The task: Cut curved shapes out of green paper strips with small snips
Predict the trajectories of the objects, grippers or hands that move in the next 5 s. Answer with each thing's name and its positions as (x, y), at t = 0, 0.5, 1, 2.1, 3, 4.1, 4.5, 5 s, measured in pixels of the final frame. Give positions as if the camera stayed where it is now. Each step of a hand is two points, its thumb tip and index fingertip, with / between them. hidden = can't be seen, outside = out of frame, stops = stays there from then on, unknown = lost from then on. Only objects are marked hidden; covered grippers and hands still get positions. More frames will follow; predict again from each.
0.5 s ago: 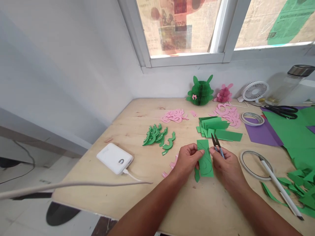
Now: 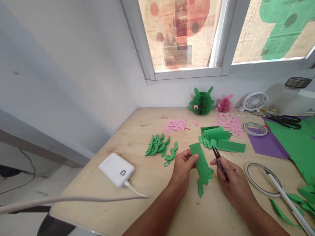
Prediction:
small snips with black blades: (220, 162) (214, 162) (212, 162) (212, 163) (212, 168) stops
left hand: (201, 154)/(200, 158) (201, 154)/(201, 158) (201, 155)/(202, 157) (202, 156)/(200, 159) (206, 159)/(204, 162) stops
right hand: (220, 156)/(211, 166) (213, 164)/(207, 170) (213, 165)/(205, 162) (212, 163)/(209, 174) (210, 164)/(219, 183) stops

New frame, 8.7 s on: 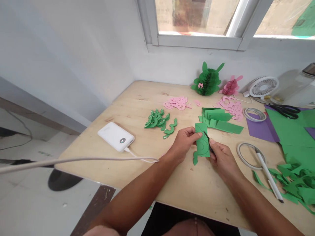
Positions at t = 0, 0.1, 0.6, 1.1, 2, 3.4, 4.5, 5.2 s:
right hand: (209, 139)/(214, 155) (209, 139)/(214, 156) (209, 139)/(212, 156) (208, 140)/(209, 154) (208, 139)/(207, 153) (208, 139)/(204, 151) stops

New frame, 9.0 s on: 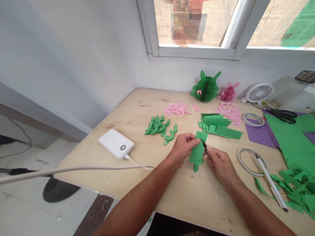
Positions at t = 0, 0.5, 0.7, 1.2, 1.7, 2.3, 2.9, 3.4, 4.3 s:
right hand: (206, 146)/(203, 159) (207, 146)/(203, 159) (207, 146)/(203, 158) (207, 146)/(207, 160) (207, 145)/(213, 163) stops

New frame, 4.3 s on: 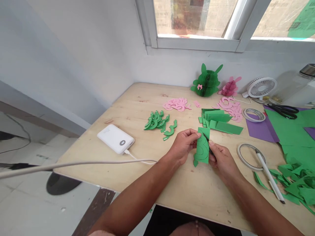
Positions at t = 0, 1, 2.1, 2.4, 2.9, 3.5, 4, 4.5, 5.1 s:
right hand: (208, 140)/(213, 157) (209, 140)/(212, 156) (209, 140)/(206, 154) (209, 140)/(200, 148) (206, 143)/(199, 147) (205, 143)/(200, 149) (206, 143)/(201, 148) (205, 143)/(201, 150) (207, 142)/(200, 146)

